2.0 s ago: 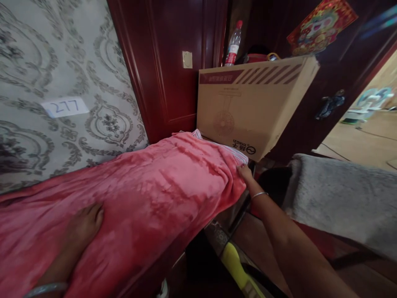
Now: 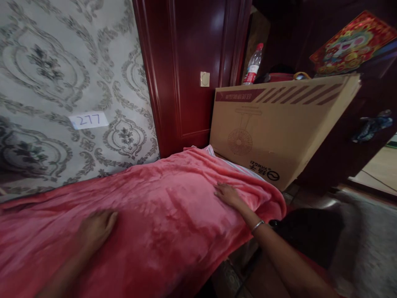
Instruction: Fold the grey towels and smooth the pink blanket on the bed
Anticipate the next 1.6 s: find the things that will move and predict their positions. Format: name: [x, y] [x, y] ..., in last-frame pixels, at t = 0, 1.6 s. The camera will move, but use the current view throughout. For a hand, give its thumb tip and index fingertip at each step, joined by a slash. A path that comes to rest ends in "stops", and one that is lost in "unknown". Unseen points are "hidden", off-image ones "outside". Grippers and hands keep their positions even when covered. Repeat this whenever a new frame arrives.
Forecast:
pink fleece blanket: [152, 219] [182, 214]
left hand: [118, 214]/[118, 215] [180, 212]/[180, 194]
right hand: [216, 191]/[215, 186] [213, 152]/[214, 149]

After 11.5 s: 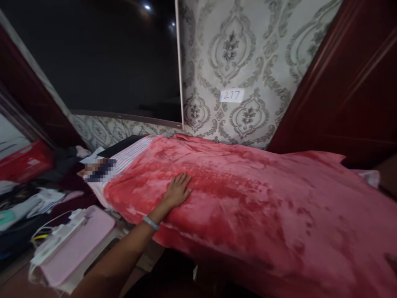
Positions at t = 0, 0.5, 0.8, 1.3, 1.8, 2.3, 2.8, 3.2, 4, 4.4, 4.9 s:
pink fleece blanket: [261, 207] [241, 201] [238, 200] [237, 198] [236, 192] [241, 188] [245, 198] stops
left hand: [191, 189]/[190, 178] [146, 186]/[147, 178] [129, 174]/[131, 173] [131, 163]/[131, 163] [143, 153]/[141, 154] [147, 152]/[150, 151] [175, 160]/[176, 154] [176, 161]/[176, 156] [183, 183]/[185, 173] [185, 196]/[186, 184] [185, 195]/[184, 181]

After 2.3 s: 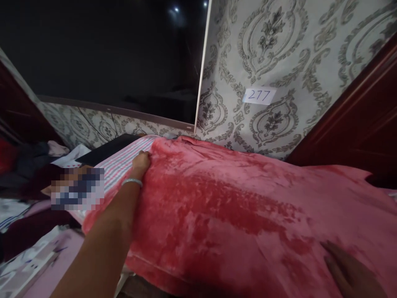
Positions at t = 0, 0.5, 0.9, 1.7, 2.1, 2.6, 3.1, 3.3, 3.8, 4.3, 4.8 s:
pink fleece blanket: [285, 219] [281, 227] [281, 227] [281, 227] [281, 227] [281, 227] [281, 227] [281, 227] [281, 227] [281, 227] [273, 235]
left hand: [147, 158]/[150, 156] [185, 171]/[184, 162] [187, 172]/[185, 164] [202, 206]/[200, 189] [208, 227]/[205, 207] [207, 226]/[202, 202] [257, 265]/[249, 232] [257, 268]/[249, 235] [184, 223]/[181, 202] [137, 208]/[135, 194] [113, 198]/[114, 187]
right hand: [327, 258]/[321, 247] [330, 256]/[323, 245] [329, 256]/[321, 242] [330, 254]/[318, 238] [331, 274]/[326, 250] [331, 273]/[326, 250] [272, 253]/[266, 228] [267, 255]/[262, 231] [268, 260]/[261, 234] stops

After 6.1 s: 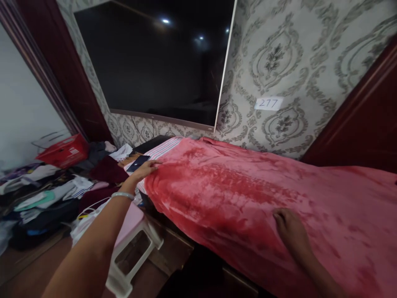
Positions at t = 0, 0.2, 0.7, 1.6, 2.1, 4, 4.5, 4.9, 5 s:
pink fleece blanket: [279, 207] [280, 206] [285, 211] [290, 212] [287, 211] [326, 234] outside outside [347, 203]
left hand: [160, 168]/[162, 165] [157, 168]/[162, 164] [155, 162]/[160, 161] [154, 151]/[155, 151] [155, 150]/[155, 151] [138, 118]/[133, 111] [125, 85]/[118, 74] [149, 83]/[143, 72] [164, 101]/[161, 94]
right hand: [275, 213]/[273, 217] [280, 211]/[277, 215] [285, 215]/[282, 218] [252, 204]/[254, 193] [265, 198]/[259, 201] [385, 214]/[367, 206] unknown

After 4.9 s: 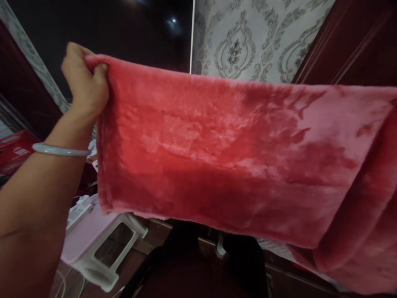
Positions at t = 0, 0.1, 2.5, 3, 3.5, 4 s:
pink fleece blanket: [292, 170] [270, 170] [242, 173] [246, 177] [238, 171] [244, 170]
left hand: [103, 73]/[96, 61] [127, 92]/[122, 85] [137, 175]/[132, 176] [142, 174]/[134, 179] [140, 176]/[131, 180] [136, 172]/[133, 172]

